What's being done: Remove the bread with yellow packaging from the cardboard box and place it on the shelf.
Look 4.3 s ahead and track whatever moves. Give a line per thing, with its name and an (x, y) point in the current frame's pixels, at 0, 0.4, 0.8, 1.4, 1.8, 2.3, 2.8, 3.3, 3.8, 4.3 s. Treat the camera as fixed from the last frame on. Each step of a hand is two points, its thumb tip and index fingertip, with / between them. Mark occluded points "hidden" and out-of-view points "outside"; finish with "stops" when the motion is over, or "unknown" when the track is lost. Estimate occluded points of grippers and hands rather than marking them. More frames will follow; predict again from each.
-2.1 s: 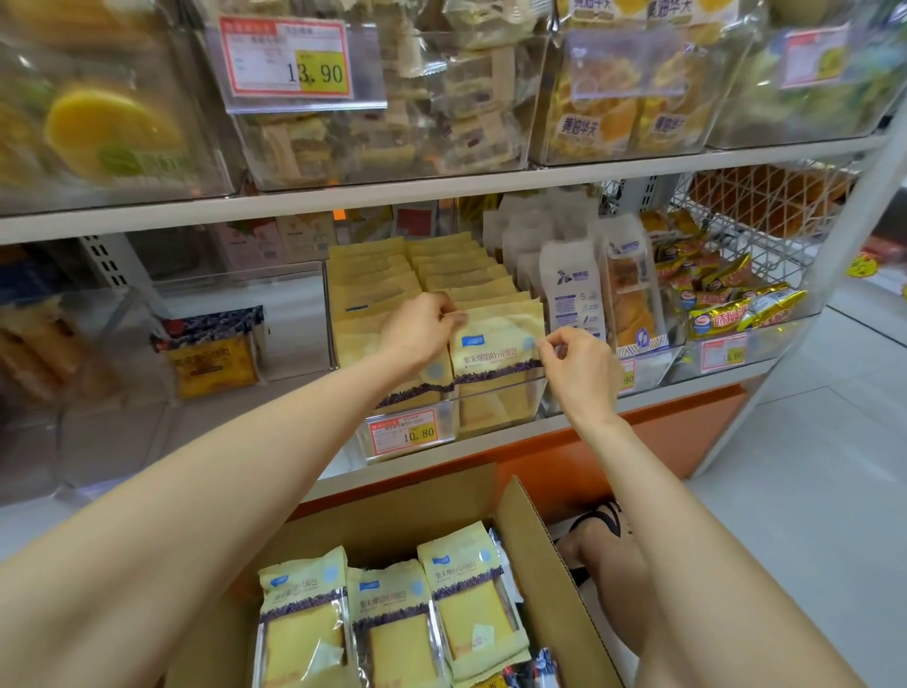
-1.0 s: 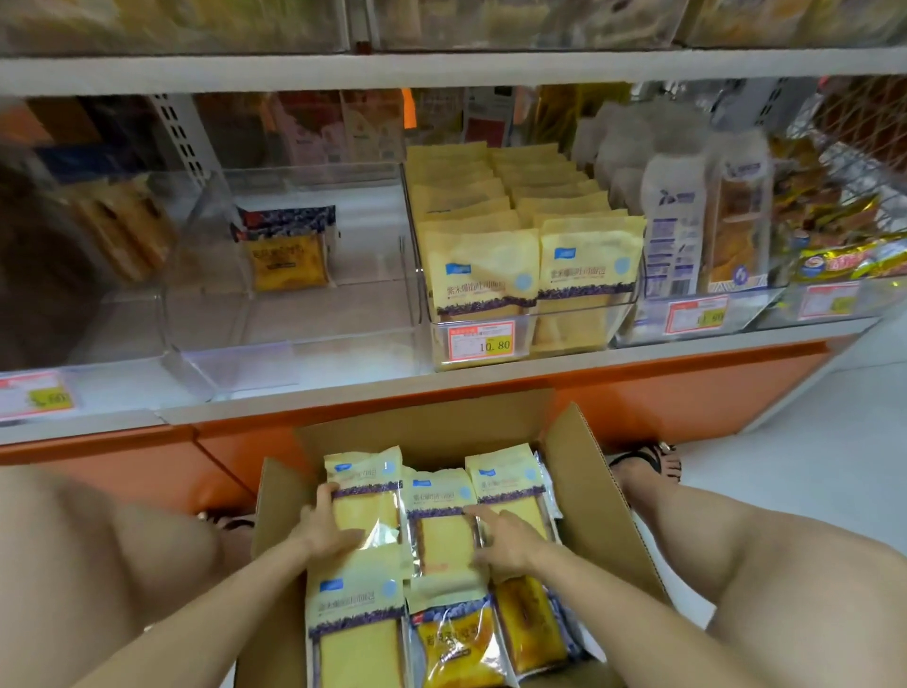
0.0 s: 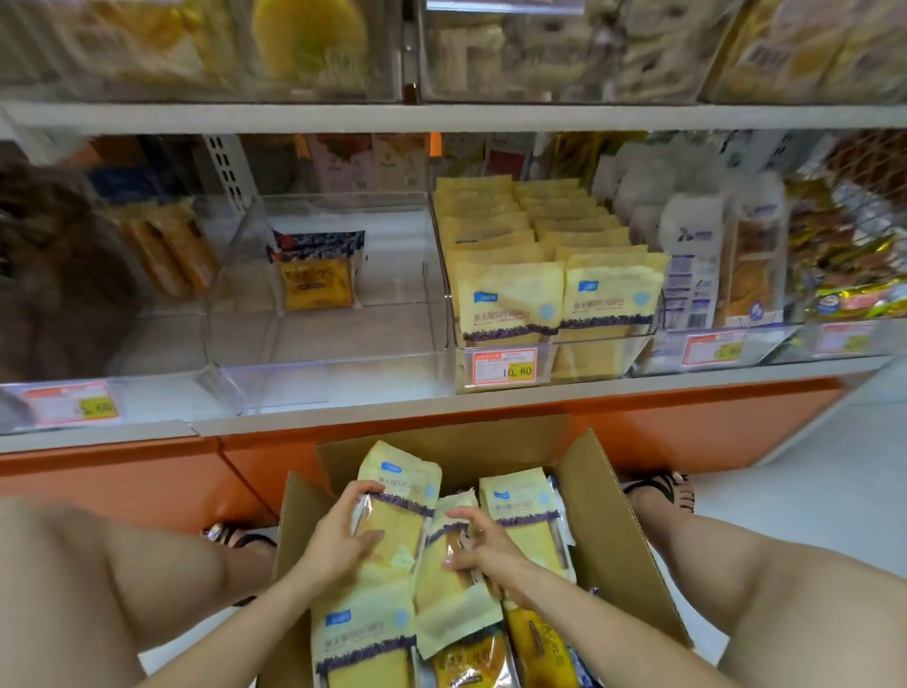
pale yellow bread pack: (391, 518) (407, 484) (470, 314) (490, 197) (494, 171) stops
pale yellow bread pack: (453, 575) (531, 522) (647, 407) (606, 335) (569, 286) (501, 228) (509, 212) stops
pale yellow bread pack: (366, 655) (366, 655) (366, 655) (366, 655) (366, 655) (366, 655) (366, 655) (375, 654) (472, 495) (598, 472)
left hand: (382, 532)/(386, 492) (388, 491)/(391, 439) (447, 314)/(434, 254) (479, 200)/(451, 172) (462, 238)/(453, 221) (424, 278)/(417, 252) (439, 441)/(447, 422) (390, 577)/(385, 572) (444, 439)/(435, 442) (464, 495)/(454, 501)
right hand: (442, 569)/(440, 519) (536, 500)/(515, 455) (657, 409)/(657, 338) (624, 349)/(629, 296) (586, 293)/(602, 237) (479, 227)/(484, 193) (506, 422)/(493, 413) (509, 514)/(502, 504) (493, 537)/(488, 443) (613, 481)/(598, 416)

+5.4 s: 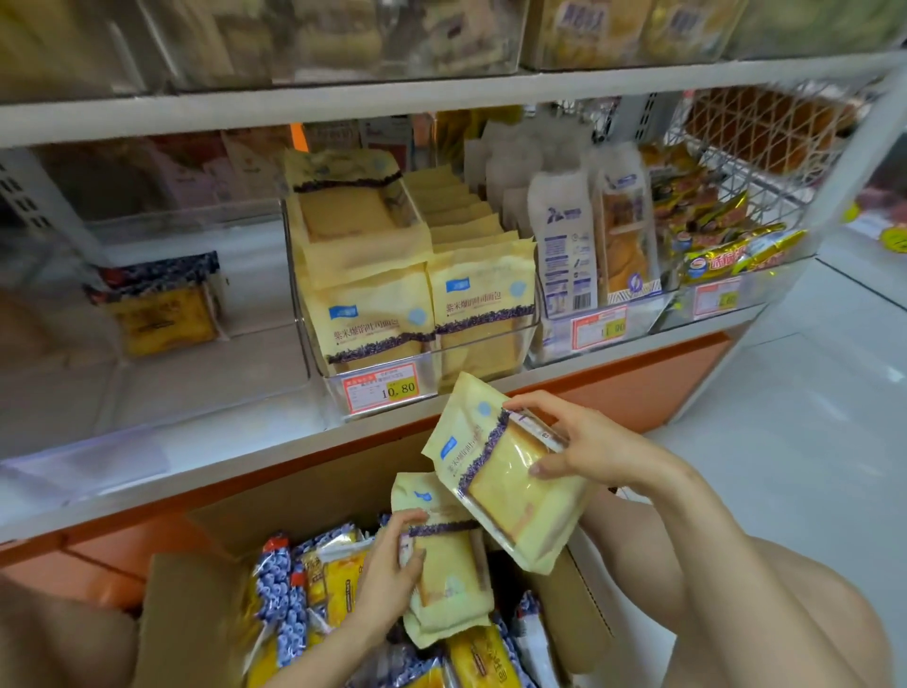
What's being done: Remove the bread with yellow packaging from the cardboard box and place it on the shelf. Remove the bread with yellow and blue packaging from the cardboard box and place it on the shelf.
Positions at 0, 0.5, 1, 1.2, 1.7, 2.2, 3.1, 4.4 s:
pale yellow bread pack: (509, 472) (557, 352) (478, 176) (455, 180) (447, 197) (439, 217) stops
pale yellow bread pack: (444, 560) (429, 515) (403, 343) (381, 356) (440, 214) (435, 173) (435, 181) (435, 181)
open cardboard box: (376, 589) (376, 589) (376, 589) (376, 589) (376, 589) (376, 589) (376, 589) (296, 669)
left hand: (422, 547)/(432, 518) (388, 485)/(393, 443) (362, 324)/(348, 266) (332, 339)/(326, 284) (393, 193)/(377, 148) (357, 231)/(364, 208) (282, 543)/(296, 530) (187, 570)/(203, 559)
right hand: (527, 468)/(499, 406) (587, 390)/(594, 307) (503, 161)/(524, 133) (461, 164)/(481, 136) (499, 137)/(496, 131) (457, 227)/(443, 182) (347, 504)/(332, 493) (310, 587)/(305, 580)

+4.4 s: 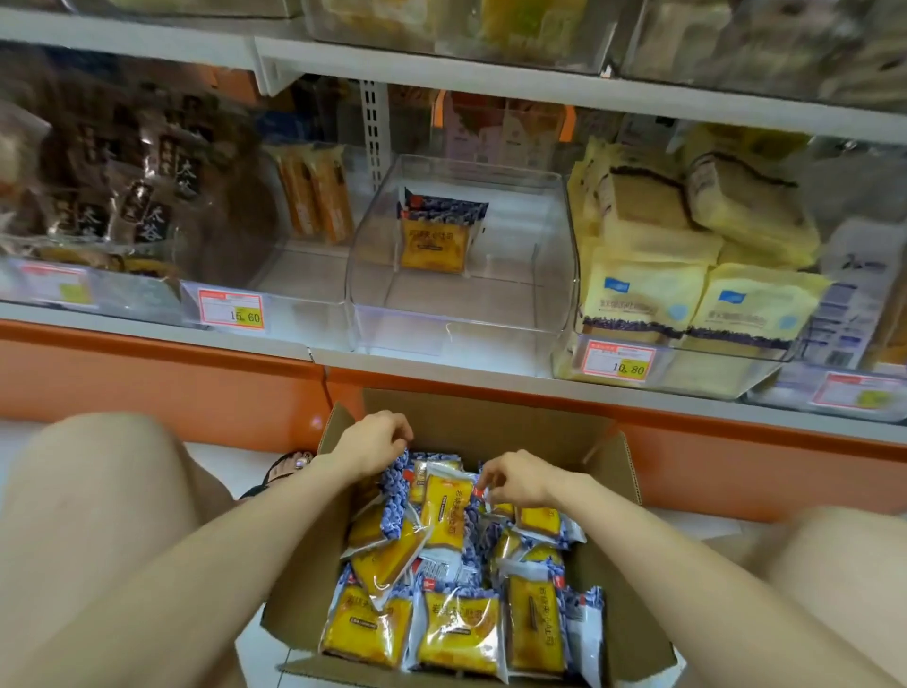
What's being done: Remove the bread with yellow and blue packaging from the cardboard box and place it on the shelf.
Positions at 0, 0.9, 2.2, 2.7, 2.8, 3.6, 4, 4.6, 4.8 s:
yellow and blue toast pack: (448, 511) (417, 505) (476, 534) (491, 552) (494, 542) (507, 319) (470, 232) (441, 239) (440, 239)
yellow and blue toast pack: (388, 485) (376, 472) (417, 532) (438, 536) (437, 530) (387, 365) (328, 257) (359, 257) (365, 255)
open cardboard box: (465, 546) (422, 452) stops
left hand: (401, 436)/(410, 434) (361, 465)/(364, 449) (377, 531)/(390, 497) (415, 531)/(431, 513) (415, 522)/(437, 504) (357, 347)/(390, 323) (298, 248)/(319, 215) (330, 240)/(349, 210) (337, 238)/(356, 207)
right hand: (483, 494)/(475, 488) (415, 516)/(412, 477) (486, 525)/(468, 510) (504, 545)/(483, 503) (513, 537)/(494, 485) (517, 323)/(513, 274) (455, 233)/(451, 192) (429, 265)/(407, 235) (434, 272)/(417, 215)

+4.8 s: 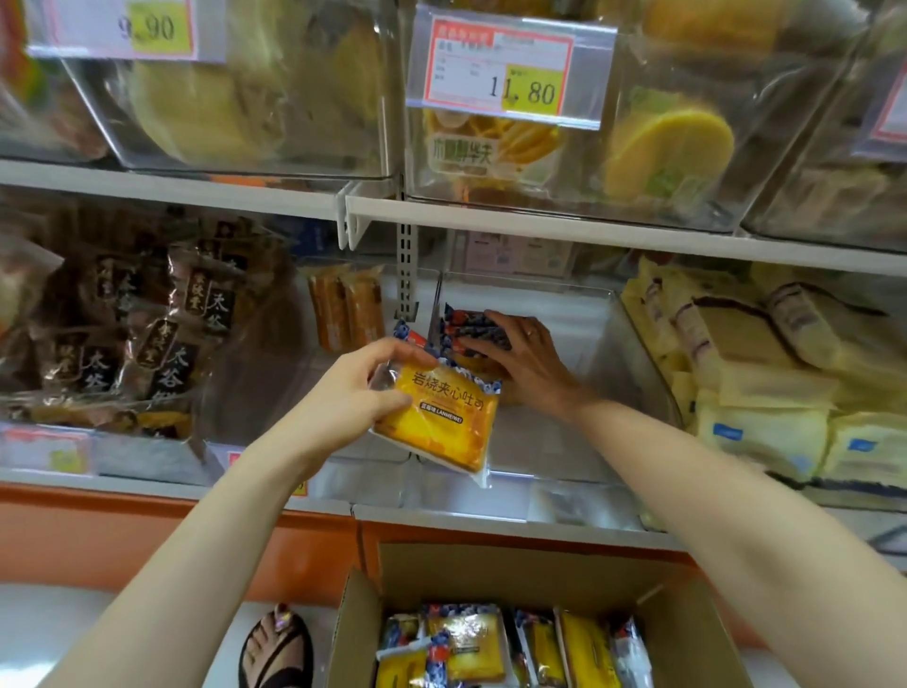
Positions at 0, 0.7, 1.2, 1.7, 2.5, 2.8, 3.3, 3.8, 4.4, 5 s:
yellow and blue toast pack: (438, 407) (517, 387) (476, 392) (492, 391) stops
yellow and blue toast pack: (408, 667) (408, 667) (408, 667) (408, 667) outside outside outside outside outside (648, 484)
yellow and blue toast pack: (468, 643) (468, 643) (468, 643) (468, 643) (468, 643) (468, 643) (468, 643) (470, 647) (500, 632) (498, 503)
left hand: (410, 393)/(436, 360) (464, 406)/(488, 372) (436, 412)/(460, 400) (468, 465)/(493, 458) outside/(420, 618) outside/(424, 645) (511, 684)/(488, 646) (454, 664)/(445, 638) (479, 655)/(500, 626) (465, 513)/(475, 486)
right hand: (483, 394)/(467, 337) (514, 365)/(511, 318) (482, 379)/(474, 382) (538, 397)/(514, 389) outside outside outside outside/(548, 680) outside/(577, 653) (669, 496)/(675, 450)

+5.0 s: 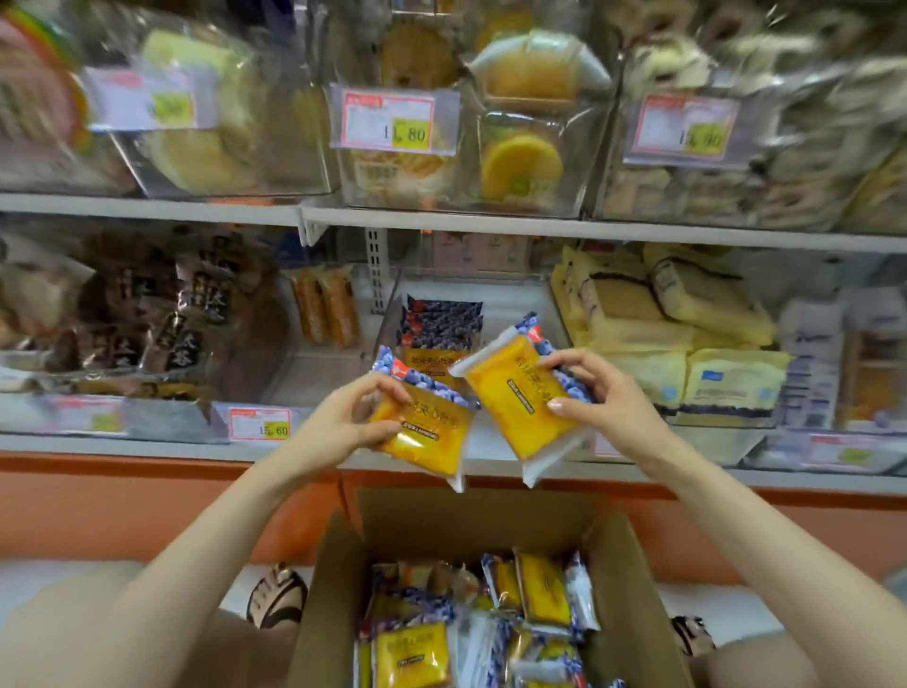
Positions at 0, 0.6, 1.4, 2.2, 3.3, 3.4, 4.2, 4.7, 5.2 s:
yellow and blue toast pack: (524, 397) (442, 373) hidden (435, 355) stops
yellow and blue toast pack: (424, 421) (369, 384) (438, 374) (444, 388) (448, 390) (447, 391) (445, 391) (443, 399) (443, 399)
left hand: (399, 429)/(405, 409) (349, 381)/(359, 365) (421, 370)/(423, 352) (445, 396)/(451, 389) (447, 400)/(451, 379) (447, 401)/(451, 380) (442, 396)/(448, 377) (444, 504)/(459, 496) (418, 660)/(394, 606)
right hand: (542, 407)/(540, 371) (448, 370)/(427, 359) (444, 373)/(424, 327) (446, 392)/(434, 363) (485, 365)/(486, 335) (471, 363)/(463, 344) (499, 380)/(484, 357) (515, 544)/(494, 533) (538, 614)/(516, 594)

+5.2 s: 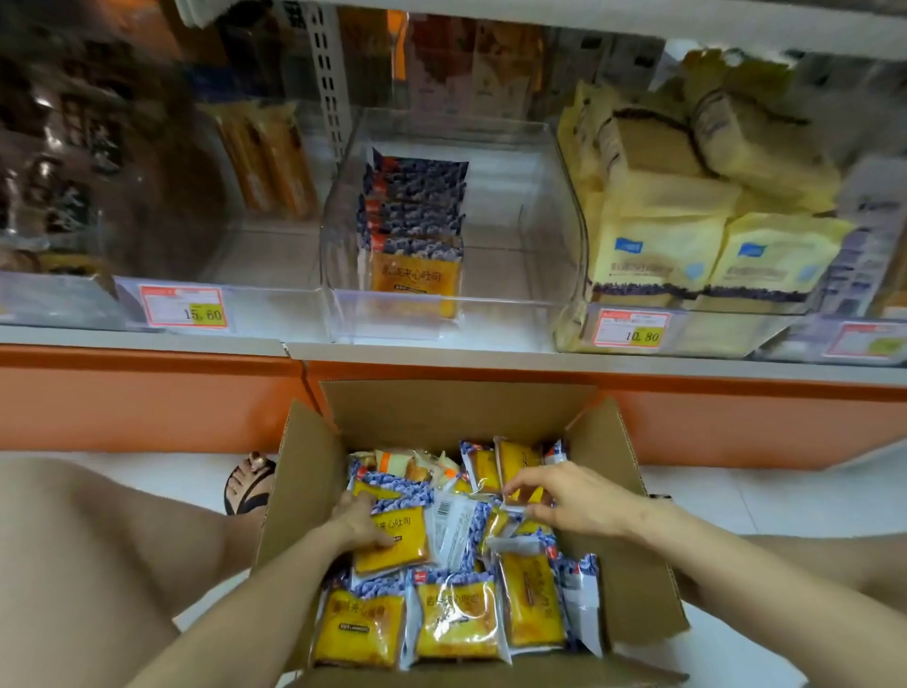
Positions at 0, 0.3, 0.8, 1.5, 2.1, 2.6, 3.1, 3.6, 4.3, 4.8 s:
yellow and blue toast pack: (391, 536) (404, 538) (475, 523) (534, 532) (530, 518) (512, 490) (541, 382) (570, 252) (470, 223) (411, 277)
yellow and blue toast pack: (335, 542) (335, 542) (335, 542) (385, 529) (387, 527) (411, 495) (408, 387) (432, 230) (416, 269) (387, 248)
left hand: (396, 541)/(372, 493) (406, 538)/(383, 500) (473, 518)/(468, 491) (377, 540)/(366, 498) (368, 522)/(373, 498) (402, 488)/(407, 463) (404, 359)/(402, 303) (419, 207)/(424, 190) (366, 232)/(372, 218) (389, 234)/(394, 201)
right hand: (518, 505)/(496, 486) (503, 504)/(484, 489) (493, 529)/(466, 506) (535, 528)/(516, 511) (532, 517)/(513, 498) (514, 489)/(497, 469) (563, 381)/(545, 349) (595, 254)/(593, 211) (488, 228)/(462, 200) (421, 268)/(387, 253)

